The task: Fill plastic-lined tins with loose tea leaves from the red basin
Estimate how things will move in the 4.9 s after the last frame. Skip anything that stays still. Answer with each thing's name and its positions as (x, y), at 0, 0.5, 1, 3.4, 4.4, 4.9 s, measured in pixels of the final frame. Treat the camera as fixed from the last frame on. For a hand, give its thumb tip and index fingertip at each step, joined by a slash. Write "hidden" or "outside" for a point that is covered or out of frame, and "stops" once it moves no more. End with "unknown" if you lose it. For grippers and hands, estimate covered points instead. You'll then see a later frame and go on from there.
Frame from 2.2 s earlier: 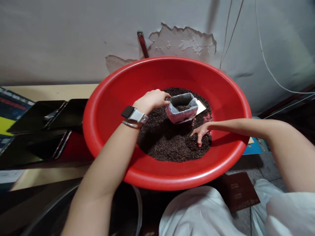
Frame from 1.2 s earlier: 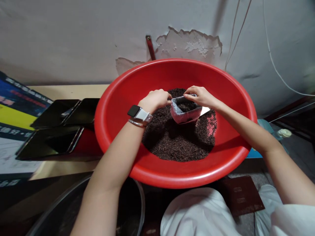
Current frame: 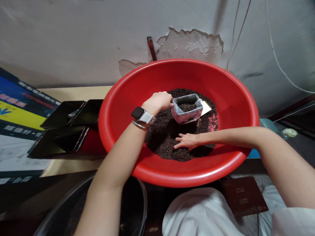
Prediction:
left hand: (174, 105)/(172, 105) (171, 102)/(171, 101) (172, 103)/(171, 102) (171, 104)/(171, 103) (174, 99)/(174, 97) (195, 106)/(196, 102)
right hand: (188, 149)/(173, 149) (177, 146)/(163, 137) (183, 103)/(181, 88) unknown

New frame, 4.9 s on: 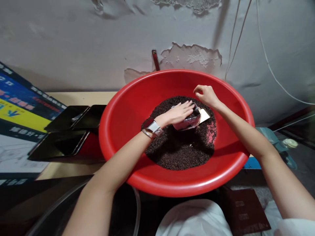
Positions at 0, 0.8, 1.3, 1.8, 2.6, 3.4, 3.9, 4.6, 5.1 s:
clear plastic liner bag: (188, 120) (188, 120) (188, 120) (188, 120) (188, 120) (188, 120) (188, 120) (188, 120) (186, 114)
left hand: (193, 114)/(195, 110) (176, 110)/(175, 107) (176, 110)/(176, 108) (175, 110)/(175, 106) (172, 111)/(174, 108) (169, 114)/(171, 112) (168, 113)/(169, 111) (174, 109)/(178, 117) (172, 109)/(174, 111)
right hand: (197, 94)/(192, 94) (163, 151)/(171, 138) (169, 169)/(159, 157) (179, 151)/(171, 149) (185, 100)/(187, 103) (179, 156)/(167, 147) (187, 159)/(175, 155) (182, 111)/(180, 105) (190, 104)/(193, 110)

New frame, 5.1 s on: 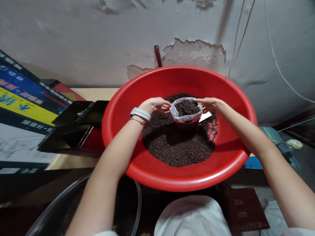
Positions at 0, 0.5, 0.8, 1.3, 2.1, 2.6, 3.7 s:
clear plastic liner bag: (187, 111) (184, 100) (185, 104) (186, 92) (182, 100) (180, 110) (186, 97)
left hand: (173, 106)/(175, 108) (162, 87)/(166, 84) (173, 108)/(169, 113) (166, 84)/(166, 92) (168, 89)/(167, 92) (162, 91)/(162, 96) (161, 79)/(160, 81)
right hand: (191, 101)/(195, 107) (198, 93)/(199, 92) (196, 108)/(199, 103) (205, 76)/(203, 70) (192, 102)/(192, 95) (198, 133)/(200, 138) (190, 154)/(178, 148)

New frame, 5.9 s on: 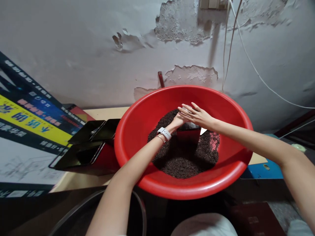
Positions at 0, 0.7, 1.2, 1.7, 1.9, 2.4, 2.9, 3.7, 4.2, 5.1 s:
black tin lid with gold underside: (203, 130) (203, 130) (206, 116) (208, 104) (209, 99) (190, 104) (185, 123) (185, 123) (186, 122) (183, 125)
right hand: (190, 117)/(179, 115) (203, 111)/(199, 116) unknown

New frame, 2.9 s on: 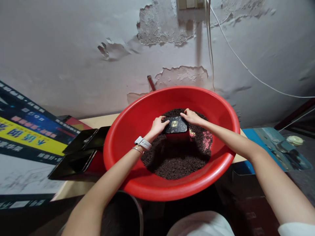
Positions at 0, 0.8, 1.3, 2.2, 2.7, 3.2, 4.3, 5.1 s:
red rectangular tea tin: (177, 133) (177, 133) (179, 132) (176, 135) (180, 132) (177, 133) outside (253, 163)
black tin lid with gold underside: (176, 125) (176, 124) (177, 124) (174, 127) (178, 125) (177, 127) hidden (260, 160)
left hand: (169, 121)/(167, 118) (171, 118)/(169, 121) (167, 119)/(166, 120) (169, 120)/(172, 123) (171, 117)/(173, 119) (170, 120)/(173, 124) outside unknown
right hand: (181, 113)/(184, 113) (180, 116)/(183, 117) (182, 114)/(186, 116) (178, 119)/(177, 118) (180, 115)/(183, 119) (184, 140)/(183, 117) unknown

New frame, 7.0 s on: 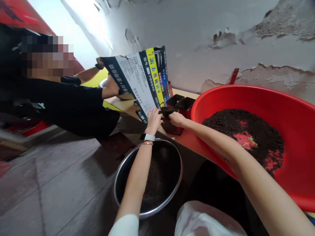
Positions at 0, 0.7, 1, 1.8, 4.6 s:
red rectangular tea tin: (170, 120) (261, 97) (250, 123) (252, 131) (250, 139)
black tin lid with gold underside: hidden (270, 95) (257, 121) (258, 128) (276, 158)
left hand: (162, 119)/(164, 117) (257, 103)/(250, 102) (244, 127)/(245, 125) (239, 133)/(239, 134) (251, 123)/(242, 126)
right hand: (170, 119)/(172, 119) (258, 111)/(258, 110) (257, 131)/(255, 130) (259, 140)/(257, 140) unknown

